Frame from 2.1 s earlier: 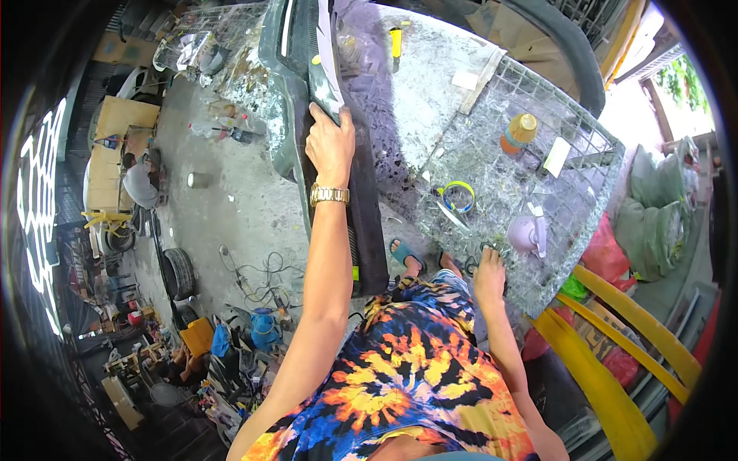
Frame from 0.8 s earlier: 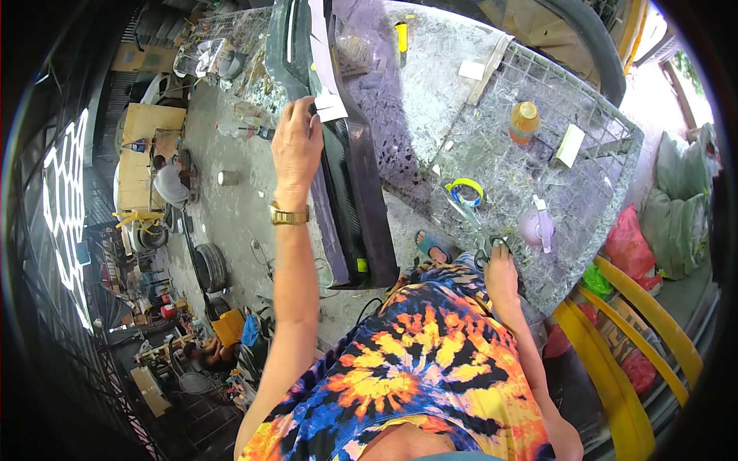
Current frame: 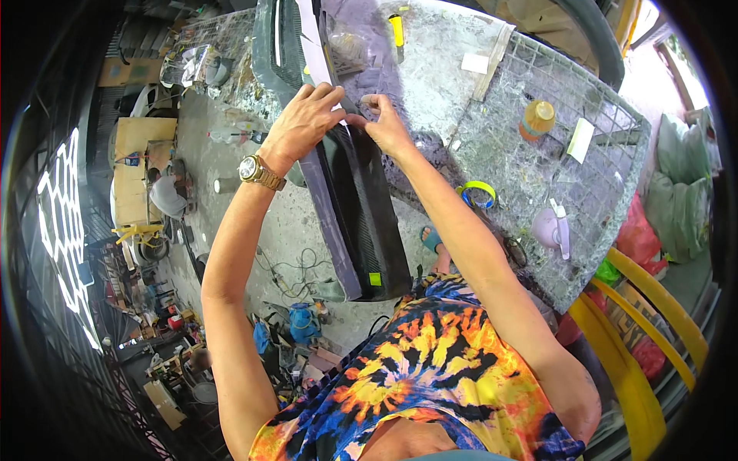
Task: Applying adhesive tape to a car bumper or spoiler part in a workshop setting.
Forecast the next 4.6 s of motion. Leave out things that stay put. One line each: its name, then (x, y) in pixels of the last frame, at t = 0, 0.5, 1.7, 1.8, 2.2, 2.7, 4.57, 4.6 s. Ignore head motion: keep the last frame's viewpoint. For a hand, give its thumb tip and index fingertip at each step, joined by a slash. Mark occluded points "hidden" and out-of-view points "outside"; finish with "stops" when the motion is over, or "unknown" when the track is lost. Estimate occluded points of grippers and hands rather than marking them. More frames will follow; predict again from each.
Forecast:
left hand: (327, 122)/(335, 118) (335, 118)/(335, 117) (339, 114)/(351, 104) (339, 111)/(356, 97) (338, 106)/(364, 89) (338, 106)/(363, 93) (358, 136)/(344, 118) (357, 134)/(344, 117)
right hand: (344, 119)/(364, 100) (344, 124)/(355, 112) (344, 122)/(357, 122) (344, 118)/(356, 121) (347, 120)/(357, 122) (348, 122)/(358, 124) (346, 98)/(350, 102) (347, 98)/(351, 103)

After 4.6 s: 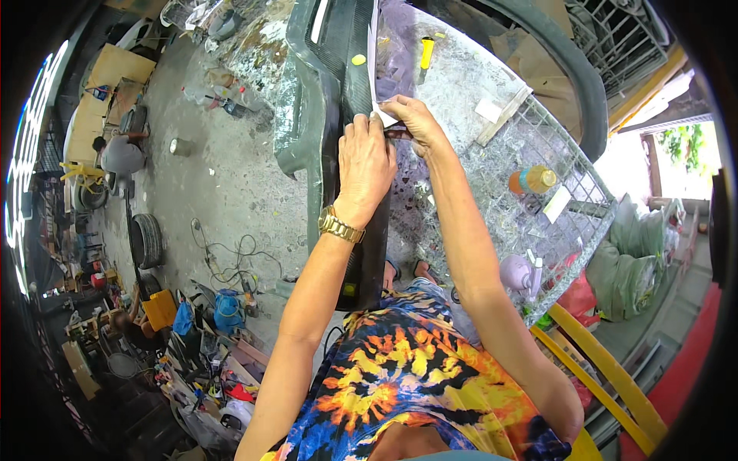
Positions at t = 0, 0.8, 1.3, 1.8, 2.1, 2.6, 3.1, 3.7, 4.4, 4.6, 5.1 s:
black-handled scissors: (508, 262) (508, 262) (508, 262) (508, 262) (508, 262) (508, 262) (508, 262) (508, 262) (435, 283) (461, 237) (452, 109)
left hand: (384, 142)/(377, 120) (401, 183)/(397, 155) (415, 253)/(418, 235) (413, 258)/(418, 240) (411, 264)/(417, 246) (387, 229)/(391, 221) (383, 145)/(376, 126) (394, 157)/(402, 148) (382, 124)/(392, 118) (387, 122)/(397, 119) (388, 119)/(397, 122)
right hand: (383, 102)/(383, 107) (379, 102)/(385, 108) (382, 123)/(389, 126) (387, 124)/(392, 125) (381, 115)/(386, 117) (412, 134)/(411, 143) (428, 240)/(427, 239) (455, 292)/(467, 281) (488, 328)/(490, 311) (510, 300)/(524, 272) (492, 147)/(516, 137)

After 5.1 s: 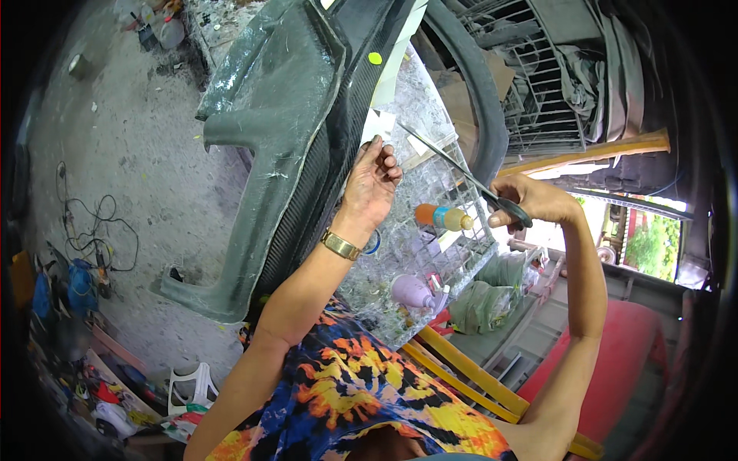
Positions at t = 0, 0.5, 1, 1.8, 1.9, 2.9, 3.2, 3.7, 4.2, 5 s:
black-handled scissors: (475, 182) (469, 161) (466, 161) (466, 163) (463, 162) (528, 162) (426, 196) (366, 205) (357, 232) (357, 232)
left hand: (373, 139)/(380, 146) (380, 142)/(382, 146) (382, 143)/(384, 148) (383, 143)/(384, 148) (382, 143)/(384, 148) (400, 163)/(400, 155) (379, 175)/(379, 169) (354, 152)/(357, 128) (323, 227)/(329, 220) (352, 157)/(352, 129)
right hand: (490, 223)/(495, 214) (490, 198)/(504, 187) (485, 198)/(502, 189) (485, 201)/(500, 191) (483, 199)/(501, 191) (535, 210)/(528, 207) (421, 204)/(416, 213) (360, 215)/(370, 208) (346, 131)/(351, 119) (388, 134)/(376, 132)

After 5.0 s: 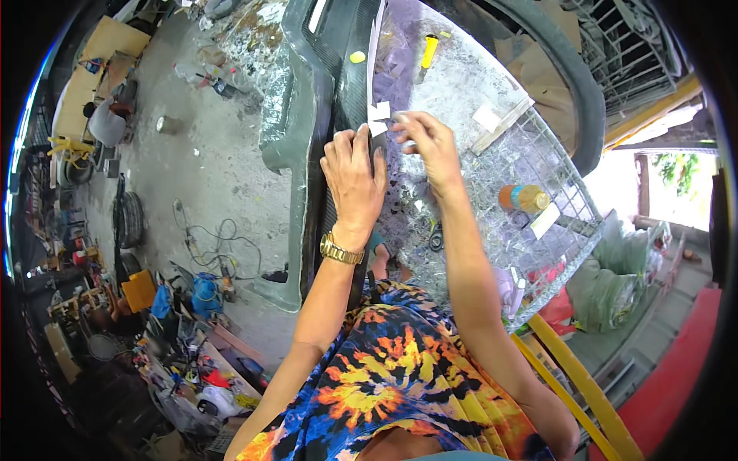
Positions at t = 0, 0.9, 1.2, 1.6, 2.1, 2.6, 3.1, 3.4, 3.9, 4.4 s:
left hand: (378, 152)/(365, 127) (377, 145)/(374, 125) (376, 156)/(371, 132) (370, 136)/(364, 121) (363, 124)/(350, 116) (358, 122)/(342, 111) (354, 121)/(337, 107) (358, 123)/(337, 107) stops
right hand: (407, 120)/(400, 121) (382, 114)/(377, 118) (377, 123)/(376, 122) (380, 125)/(378, 123) (376, 128)/(375, 128) (370, 127)/(365, 128) stops

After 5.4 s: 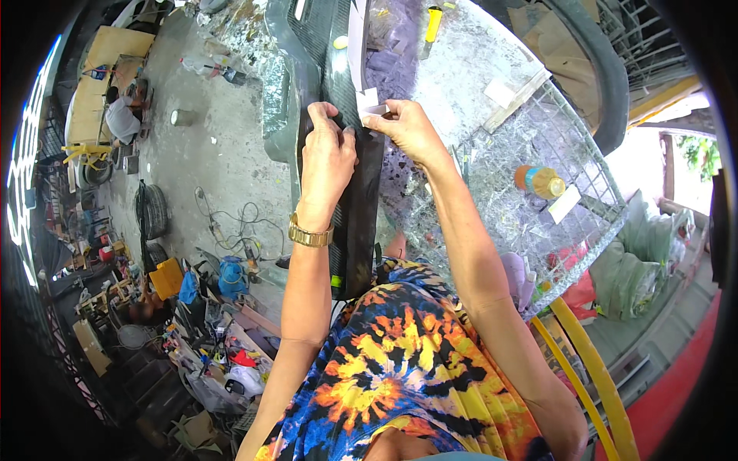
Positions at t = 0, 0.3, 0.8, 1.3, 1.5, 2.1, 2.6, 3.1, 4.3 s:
left hand: (349, 128)/(334, 111) (346, 128)/(331, 110) (373, 138)/(364, 106) (375, 128)/(362, 96) (373, 128)/(366, 100) (365, 138)/(356, 97) (357, 133)/(358, 105) (360, 141)/(354, 100) (389, 273)/(391, 246)
right hand: (365, 119)/(366, 115) (367, 121)/(371, 118) (374, 99)/(381, 117) (377, 85)/(376, 92) (379, 85)/(378, 92) (373, 88)/(375, 95) (370, 87)/(371, 95) (372, 86)/(370, 98) (393, 94)/(397, 106)

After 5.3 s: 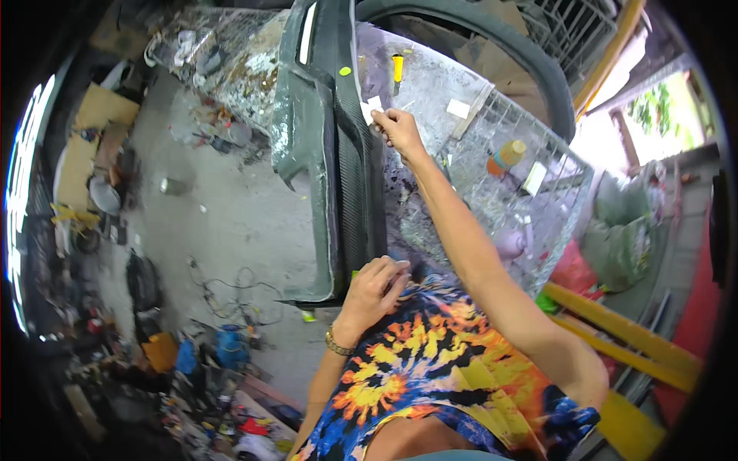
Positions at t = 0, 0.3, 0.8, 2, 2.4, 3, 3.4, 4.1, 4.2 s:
white card with tape edge: (534, 179) (534, 179) (534, 179) (534, 179) (534, 179) (534, 179) (512, 178) (599, 121) (602, 109)
left hand: (408, 278)/(407, 266) (409, 283)/(412, 270) (364, 336)/(357, 339) (371, 353)/(369, 349) (474, 364)/(466, 364) (578, 267)/(572, 267) (504, 193)/(495, 201) (592, 137)/(591, 140) (596, 124)/(595, 126)
right hand: (374, 111)/(379, 125) (380, 111)/(374, 123) (403, 196)/(398, 214) (494, 336)/(491, 334) (569, 301)/(566, 299) (582, 234)/(577, 232) (606, 206)/(604, 208) (581, 105)/(575, 101) (592, 106)/(586, 97)

